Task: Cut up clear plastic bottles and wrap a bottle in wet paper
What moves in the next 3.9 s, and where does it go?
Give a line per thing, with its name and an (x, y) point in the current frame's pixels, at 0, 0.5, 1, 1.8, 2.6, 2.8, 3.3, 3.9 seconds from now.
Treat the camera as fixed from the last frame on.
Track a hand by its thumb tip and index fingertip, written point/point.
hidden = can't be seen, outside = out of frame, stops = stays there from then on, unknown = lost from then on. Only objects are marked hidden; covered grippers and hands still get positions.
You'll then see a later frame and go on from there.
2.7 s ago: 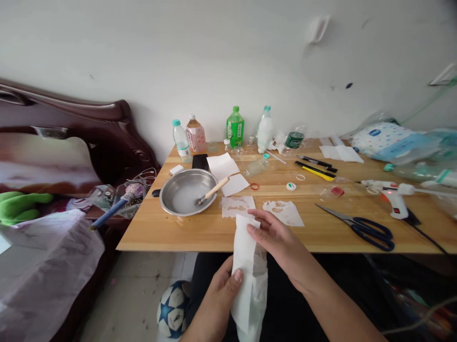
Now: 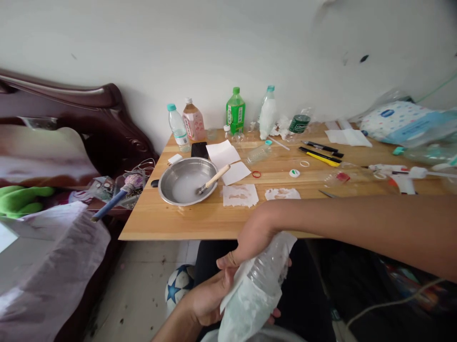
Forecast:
clear plastic bottle wrapped in wet paper: (257, 290) (263, 289) (254, 285) (223, 274) (211, 248) (210, 248) (211, 251) (211, 257)
white paper strip: (235, 286) (242, 282) (235, 276) hidden hidden hidden hidden hidden
left hand: (232, 267)/(276, 276) (250, 258)/(273, 270) (238, 268)/(280, 290) (195, 261)/(248, 276) (197, 237)/(224, 233) (198, 237)/(222, 232) (196, 239)/(224, 233) (196, 242)/(224, 238)

